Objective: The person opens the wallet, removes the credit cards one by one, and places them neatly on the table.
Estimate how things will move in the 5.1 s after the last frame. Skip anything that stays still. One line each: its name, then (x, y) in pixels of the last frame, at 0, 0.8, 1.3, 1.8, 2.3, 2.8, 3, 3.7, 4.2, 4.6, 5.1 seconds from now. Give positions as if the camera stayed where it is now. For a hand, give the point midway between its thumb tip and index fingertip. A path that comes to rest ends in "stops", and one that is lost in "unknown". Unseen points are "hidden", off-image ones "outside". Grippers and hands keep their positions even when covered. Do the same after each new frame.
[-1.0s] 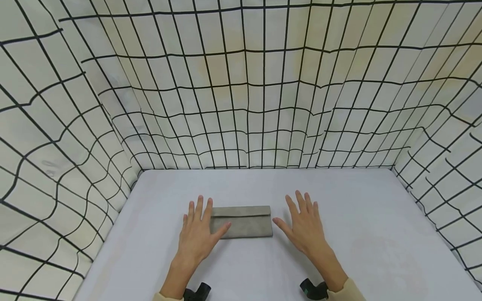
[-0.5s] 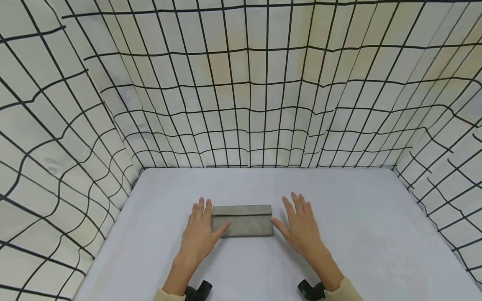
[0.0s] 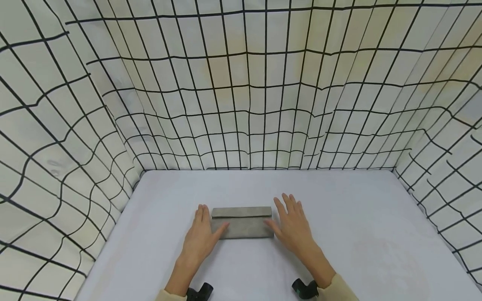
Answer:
left hand: (207, 214) (214, 220) (214, 225) stops
right hand: (262, 209) (244, 210) (240, 214) (238, 214) (242, 212) (241, 209) (241, 210) (241, 211) (242, 211) (241, 208) (240, 199)

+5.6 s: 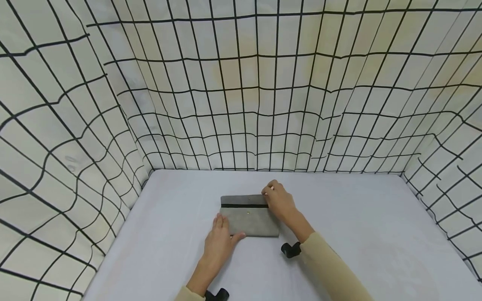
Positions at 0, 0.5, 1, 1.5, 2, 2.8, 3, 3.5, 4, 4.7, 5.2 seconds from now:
left hand: (226, 225) (226, 224) (226, 224) (226, 224) (226, 224) (219, 213) (213, 209) (210, 206) (209, 213) (208, 235) (207, 248)
right hand: (255, 194) (258, 198) (262, 201) (262, 203) (261, 204) (262, 204) (263, 202) (266, 198) stops

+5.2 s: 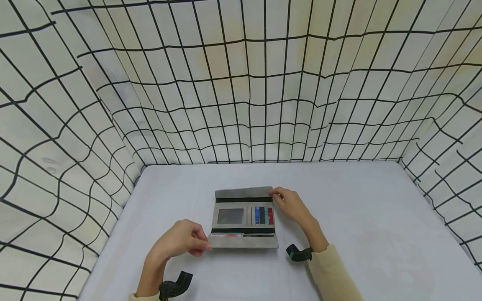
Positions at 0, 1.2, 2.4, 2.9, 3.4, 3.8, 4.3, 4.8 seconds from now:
left hand: (200, 246) (203, 258) (209, 222) (213, 229) (217, 239) stops
right hand: (262, 194) (261, 196) (260, 195) (259, 206) (257, 228) (257, 240) (256, 244) (256, 244)

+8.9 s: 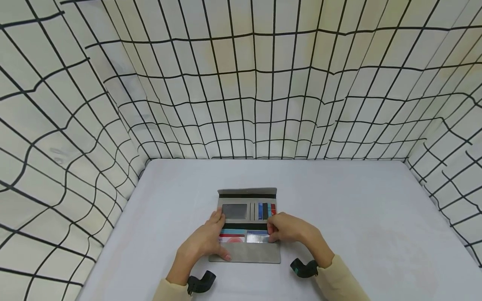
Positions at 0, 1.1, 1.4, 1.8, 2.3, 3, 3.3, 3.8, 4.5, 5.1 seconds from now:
right hand: (260, 237) (260, 235) (260, 233) (260, 234) (260, 236) (260, 233) (260, 231) (261, 234) (261, 232) (259, 223)

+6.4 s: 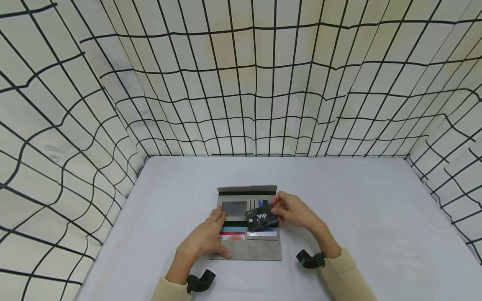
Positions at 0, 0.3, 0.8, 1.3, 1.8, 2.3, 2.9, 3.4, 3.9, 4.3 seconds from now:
black VIP card: (261, 217) (264, 211) (274, 197) (285, 187) (291, 181) (293, 178) (289, 172) stops
right hand: (262, 208) (266, 204) (276, 193) (287, 183) (292, 178) (295, 176) (290, 171) stops

